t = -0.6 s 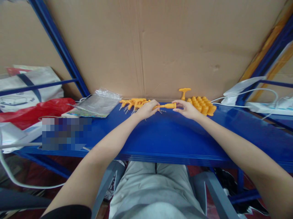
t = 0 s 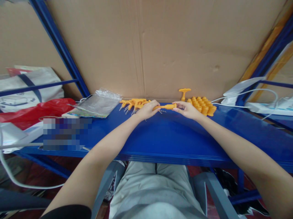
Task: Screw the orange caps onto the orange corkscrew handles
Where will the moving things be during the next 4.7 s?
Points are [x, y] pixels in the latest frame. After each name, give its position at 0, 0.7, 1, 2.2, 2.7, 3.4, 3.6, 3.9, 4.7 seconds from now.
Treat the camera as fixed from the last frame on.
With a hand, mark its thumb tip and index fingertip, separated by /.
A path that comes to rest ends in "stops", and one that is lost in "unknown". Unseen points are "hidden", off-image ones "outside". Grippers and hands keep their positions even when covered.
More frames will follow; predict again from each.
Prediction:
orange T-handle corkscrew: [160, 107] [159, 107] [160, 107] [160, 107] [160, 107] [162, 110] [163, 110] [171, 94] [178, 91]
orange plastic cap: [171, 106] [171, 107] [171, 107] [170, 107] [170, 107] [170, 111] [169, 111] [175, 105] [178, 100]
left hand: [158, 108]/[159, 108] [158, 109]/[159, 107] [159, 109]/[159, 108] [159, 108]/[159, 107] [159, 109]/[159, 107] [162, 111]/[162, 110] [162, 111]/[163, 110] [160, 107]/[164, 102] [158, 107]/[161, 107]
right hand: [171, 110]/[170, 105] [172, 112]/[173, 105] [173, 104]/[173, 110] [170, 105]/[170, 108] [170, 105]/[170, 109] [165, 113]/[163, 111] [163, 111]/[164, 111] [171, 99]/[172, 101] [176, 95]/[177, 97]

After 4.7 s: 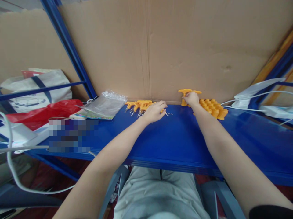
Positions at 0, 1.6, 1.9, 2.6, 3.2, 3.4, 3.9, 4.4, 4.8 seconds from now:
orange T-handle corkscrew: [185, 92] hidden hidden [191, 94] stops
orange plastic cap: hidden hidden hidden hidden hidden hidden [200, 105] [196, 100] [181, 114]
left hand: [164, 109]/[167, 109] [164, 110]/[166, 111] [164, 110]/[166, 111] [163, 112]/[165, 112] [160, 116]/[165, 113] [159, 116]/[164, 113] [156, 113]/[159, 112] [155, 111]/[157, 111] [156, 109]/[158, 110]

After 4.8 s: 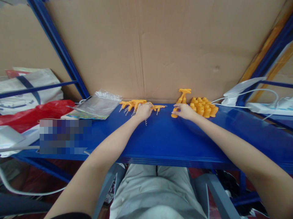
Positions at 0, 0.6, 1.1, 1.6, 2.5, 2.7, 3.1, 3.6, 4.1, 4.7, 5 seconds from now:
orange plastic cap: [175, 113] [174, 109] [171, 109] stops
left hand: [151, 108]/[152, 109] [153, 109]/[154, 109] [157, 110]/[158, 110] [157, 110]/[156, 110] stops
right hand: [172, 112]/[171, 109] [172, 111]/[170, 108] [170, 111]/[165, 106] [170, 111]/[168, 102] [170, 110]/[173, 107] [170, 107]/[173, 108] [171, 109]/[172, 107] [173, 100]/[174, 112] [172, 103]/[175, 110] [171, 106]/[171, 108] [171, 103]/[172, 110]

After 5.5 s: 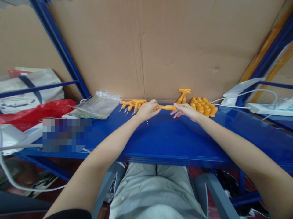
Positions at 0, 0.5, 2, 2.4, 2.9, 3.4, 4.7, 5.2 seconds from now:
orange T-handle corkscrew: [159, 107] [159, 107] [161, 110] [161, 110] [167, 95] [174, 92] stops
orange plastic cap: [170, 108] [170, 108] [169, 110] [166, 109] [171, 106] [173, 101] stops
left hand: [159, 109]/[157, 108] [159, 110]/[157, 109] [160, 111]/[159, 111] [159, 111]/[159, 111] [160, 109]/[162, 106] [159, 109]/[159, 110] [158, 114]/[161, 113] [157, 114]/[159, 116]
right hand: [171, 103]/[172, 111] [171, 102]/[171, 112] [164, 112]/[166, 111] [162, 111]/[162, 111] [167, 101]/[168, 101] [172, 96]/[173, 98] [174, 99]/[177, 100] unknown

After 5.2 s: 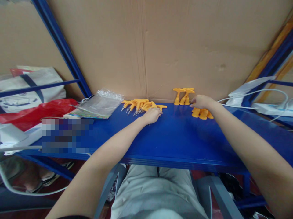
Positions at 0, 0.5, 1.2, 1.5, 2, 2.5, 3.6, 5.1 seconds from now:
orange T-handle corkscrew: [162, 108] [162, 108] [165, 114] [165, 114] [164, 113] [164, 113] [164, 107] [164, 108]
orange plastic cap: hidden hidden [193, 107] [194, 107] [183, 111] [181, 112] [178, 108] [176, 108]
left hand: [159, 114]/[162, 116] [161, 117]/[164, 118] [168, 120]/[171, 112] [160, 114]/[164, 112] [160, 113]/[160, 111] [160, 114]/[162, 112] [160, 108]/[160, 107] [161, 109]/[162, 107]

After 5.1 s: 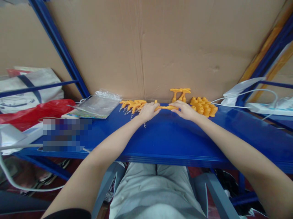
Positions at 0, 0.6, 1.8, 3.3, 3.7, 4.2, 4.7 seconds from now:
right hand: [171, 109]/[167, 105] [170, 110]/[167, 103] [172, 110]/[171, 104] [172, 109]/[170, 101] [171, 108]/[171, 106] [171, 101]/[174, 111] [171, 100]/[173, 111]

